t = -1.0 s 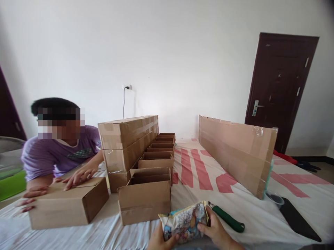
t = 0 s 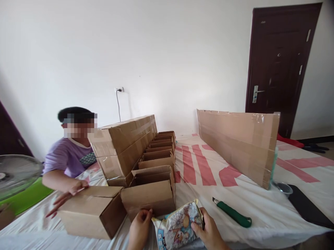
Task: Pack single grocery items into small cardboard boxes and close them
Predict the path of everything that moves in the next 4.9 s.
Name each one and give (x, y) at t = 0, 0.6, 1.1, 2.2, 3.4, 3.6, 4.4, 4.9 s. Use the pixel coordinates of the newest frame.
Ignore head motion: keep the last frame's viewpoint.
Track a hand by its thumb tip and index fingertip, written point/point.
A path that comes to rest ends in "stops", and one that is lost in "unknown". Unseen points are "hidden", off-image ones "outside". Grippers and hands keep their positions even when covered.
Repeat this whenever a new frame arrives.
colorful snack packet: (178, 226) (178, 225) (179, 225) (157, 208) (158, 191) (158, 188) (158, 184) (158, 184)
small open cardboard box: (149, 193) (154, 183) (154, 183) (154, 181) (156, 169) (157, 168) (158, 165) (158, 165)
left hand: (152, 208)/(152, 217) (157, 195)/(158, 201) (166, 203)/(165, 208) (161, 222)/(172, 196) (157, 194)/(169, 182) (158, 191)/(168, 179) (132, 177)/(132, 167) (89, 188)/(83, 191)
right hand: (193, 223)/(193, 215) (193, 223)/(193, 215) (192, 221)/(193, 214) (192, 222)/(192, 220) (192, 223)/(192, 222) stops

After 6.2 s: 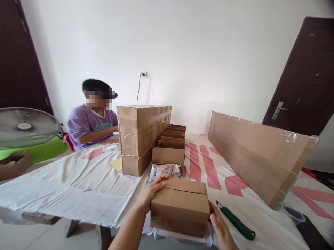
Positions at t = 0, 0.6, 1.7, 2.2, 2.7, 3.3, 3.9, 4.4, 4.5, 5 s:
green utility knife: (236, 222) (227, 199) (197, 187) (190, 183) (177, 185) (224, 201) (208, 213) stops
left hand: (167, 183)/(168, 177) (163, 182)/(166, 180) (161, 182)/(165, 180) (160, 181)/(165, 180) (160, 181)/(165, 180) (160, 179)/(166, 179) stops
right hand: (212, 213)/(206, 201) (230, 204)/(226, 196) (206, 186)/(196, 188) (199, 183)/(192, 183) (188, 186)/(180, 187) (230, 205)/(225, 198) (207, 184)/(204, 181) (186, 181)/(186, 185) (186, 180)/(186, 184) (225, 199)/(225, 202)

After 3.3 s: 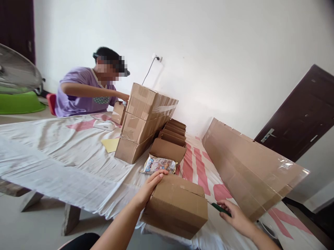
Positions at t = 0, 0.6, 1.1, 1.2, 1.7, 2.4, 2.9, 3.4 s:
small taped cardboard box: (175, 206) (176, 206) (175, 206) (175, 205) (177, 201) (179, 200) (181, 202) (184, 211)
green utility knife: (220, 208) (218, 221) stops
left hand: (163, 174)/(167, 174) (163, 172)/(168, 167) (163, 173)/(167, 169) (163, 173)/(167, 169) (165, 172)/(168, 167) (165, 172)/(167, 168) (168, 190)/(166, 189) (163, 230)/(163, 226)
right hand: (221, 213)/(216, 205) (208, 189)/(205, 185) (189, 181)/(188, 185) (189, 181)/(188, 185) (220, 207)/(217, 209) outside/(219, 245) (206, 218)/(209, 204) outside/(193, 222)

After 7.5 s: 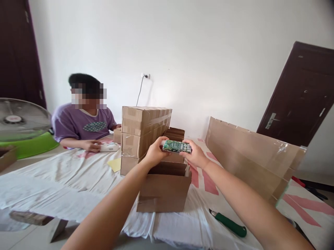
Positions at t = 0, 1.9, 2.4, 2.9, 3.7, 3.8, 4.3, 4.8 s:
small taped cardboard box: (164, 187) (209, 191) (197, 190) (163, 182) (151, 185) (152, 183) (148, 182) (148, 182)
green and white drink carton: (177, 147) hidden hidden (180, 223) (159, 217) stops
left hand: (172, 155)/(168, 143) (195, 227)/(194, 208) (175, 214)/(173, 196) (139, 197)/(133, 193) (143, 198)/(124, 184) (148, 202)/(126, 187) (159, 209)/(150, 190) (156, 208)/(145, 191)

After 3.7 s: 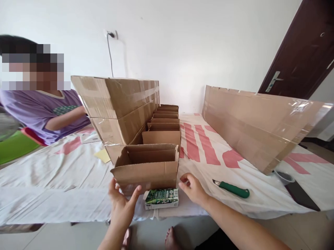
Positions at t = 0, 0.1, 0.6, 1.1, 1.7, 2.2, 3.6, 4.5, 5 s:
small taped cardboard box: (148, 170) (147, 169) (142, 168) (142, 168) (146, 169) (146, 169) (165, 155) (165, 149) (165, 149)
green and white drink carton: (162, 198) (162, 198) (162, 198) (162, 198) (162, 198) (162, 198) (162, 185) (162, 173) (161, 173)
left hand: (141, 186)/(113, 177) (146, 190)/(113, 182) (160, 192)/(145, 179) (158, 192)/(140, 180) (157, 193)/(142, 180) (135, 179)/(117, 174) (160, 191)/(169, 178) (158, 179)/(163, 171) (161, 179)/(160, 173)
right hand: (180, 185)/(180, 181) (181, 181)/(180, 177) (179, 171)/(172, 166) (178, 176)/(172, 168) (183, 173)/(177, 171) (192, 195)/(188, 195) (180, 197)/(179, 196) stops

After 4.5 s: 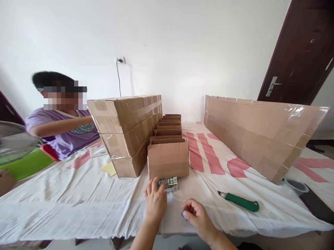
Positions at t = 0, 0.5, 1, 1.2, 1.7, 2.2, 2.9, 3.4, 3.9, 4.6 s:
green and white drink carton: (165, 185) (165, 184) (165, 187) (169, 186) (166, 184) (162, 184) (162, 173) stops
small sticker: (184, 215) (184, 215) (184, 215) (185, 215) (185, 193) (178, 189) (177, 197) (252, 220) (208, 211) (181, 177)
left hand: (162, 191)/(167, 183) (164, 191)/(163, 185) (160, 193)/(164, 181) (162, 191)/(167, 180) (162, 188)/(165, 180) (155, 188)/(155, 182) (167, 190)/(164, 181) (170, 192)/(169, 186) (182, 204)/(184, 198) (171, 194)/(171, 190)
right hand: (183, 212)/(182, 210) (183, 213)/(182, 211) (182, 213)/(182, 211) (183, 211)/(183, 208) (185, 191)/(192, 175) (175, 187)/(181, 173) (176, 199)/(176, 195) (248, 218)/(249, 216) (210, 210)/(207, 204) (180, 177)/(180, 176)

